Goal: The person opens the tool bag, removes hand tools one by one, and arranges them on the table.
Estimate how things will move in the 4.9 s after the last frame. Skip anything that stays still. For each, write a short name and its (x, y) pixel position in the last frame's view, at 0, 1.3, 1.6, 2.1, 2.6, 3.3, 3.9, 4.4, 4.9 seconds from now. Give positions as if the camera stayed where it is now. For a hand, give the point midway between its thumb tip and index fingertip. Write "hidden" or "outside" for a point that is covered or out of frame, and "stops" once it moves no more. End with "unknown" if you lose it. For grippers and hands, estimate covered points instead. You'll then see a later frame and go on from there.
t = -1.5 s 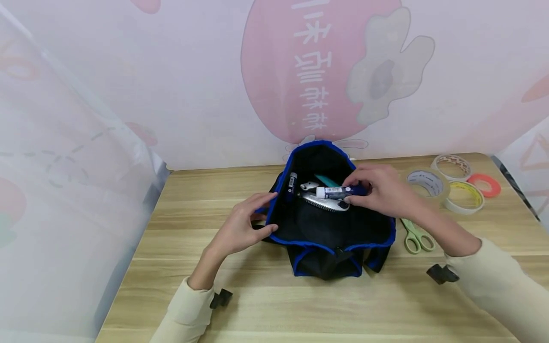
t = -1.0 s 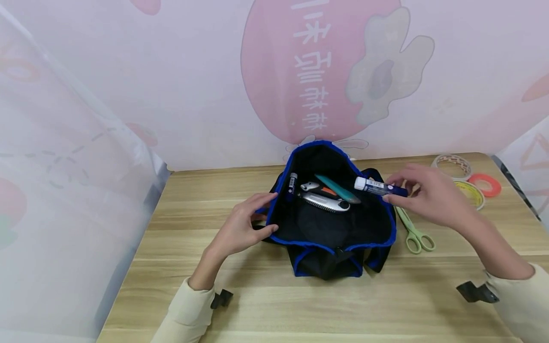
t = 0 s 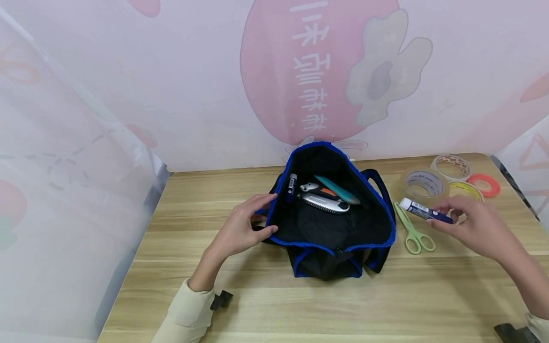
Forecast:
blue and white glue stick: (426, 212) (433, 228) stops
right hand: (418, 218) (423, 234) (424, 234) (425, 230) (410, 206) (367, 185) (336, 185) (317, 191) (296, 187)

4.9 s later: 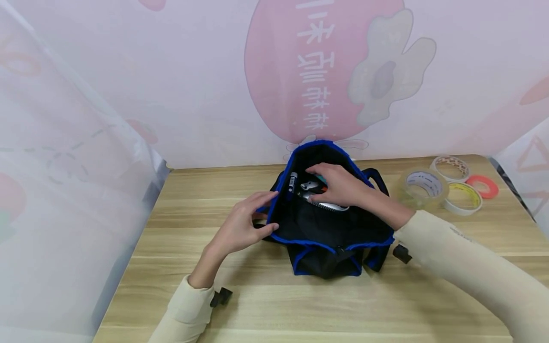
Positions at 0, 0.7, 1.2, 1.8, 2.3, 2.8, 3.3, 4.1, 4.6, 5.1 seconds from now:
blue and white glue stick: (292, 186) (292, 186) (292, 186) (292, 186) (291, 187) (291, 188) (292, 189) (313, 185) (338, 186) (369, 183)
right hand: (297, 185) (291, 182) (290, 175) (284, 185) (280, 187) (280, 188) (281, 190) (301, 185) (327, 185) (357, 185)

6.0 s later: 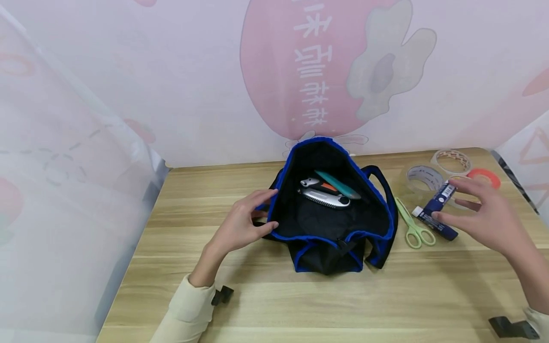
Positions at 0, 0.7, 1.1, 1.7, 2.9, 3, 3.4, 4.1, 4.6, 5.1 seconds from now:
blue and white glue stick: (440, 200) (461, 220) (470, 224) (461, 219) (452, 221) stops
right hand: (427, 197) (447, 217) (454, 224) (443, 224) (405, 202) (398, 199) (377, 190) (344, 181) (319, 190) (310, 196)

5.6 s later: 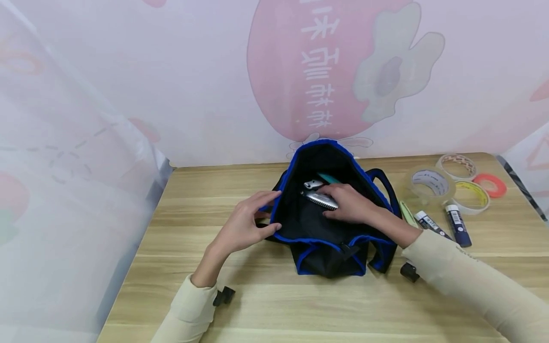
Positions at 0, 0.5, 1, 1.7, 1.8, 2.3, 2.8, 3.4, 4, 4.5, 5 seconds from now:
silver utility knife: (326, 201) (323, 211) (331, 198) (372, 192) (380, 192) (425, 195) (464, 203) (490, 220) (493, 239) (481, 242) (476, 237)
right hand: (309, 202) (308, 210) (319, 200) (359, 195) (367, 195) (410, 196) (449, 201) (478, 217) (481, 234) (465, 236) (460, 232)

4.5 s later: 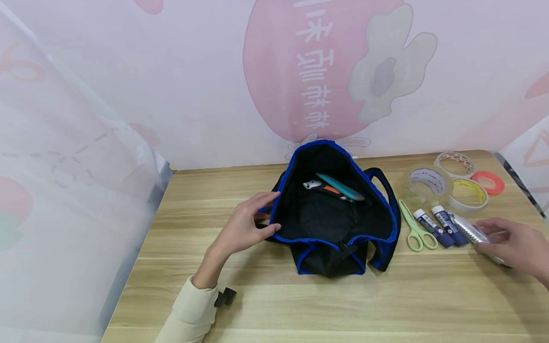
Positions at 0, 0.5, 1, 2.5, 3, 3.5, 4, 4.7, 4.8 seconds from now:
right hand: (464, 233) (459, 230) (427, 205) (352, 188) (331, 185) (322, 184) (319, 183) (320, 190) (321, 190)

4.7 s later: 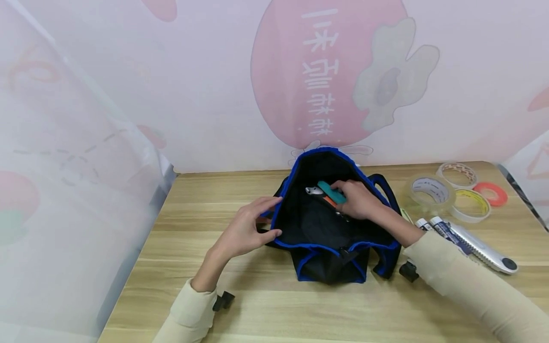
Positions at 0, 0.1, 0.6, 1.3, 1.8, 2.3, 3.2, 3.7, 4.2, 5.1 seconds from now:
teal utility knife: (336, 195) (337, 196) (336, 197) (370, 192) (423, 194) (463, 208) (483, 228) (492, 238) (490, 238) hidden
right hand: (322, 196) (323, 197) (323, 200) (357, 194) (407, 198) (450, 210) unknown

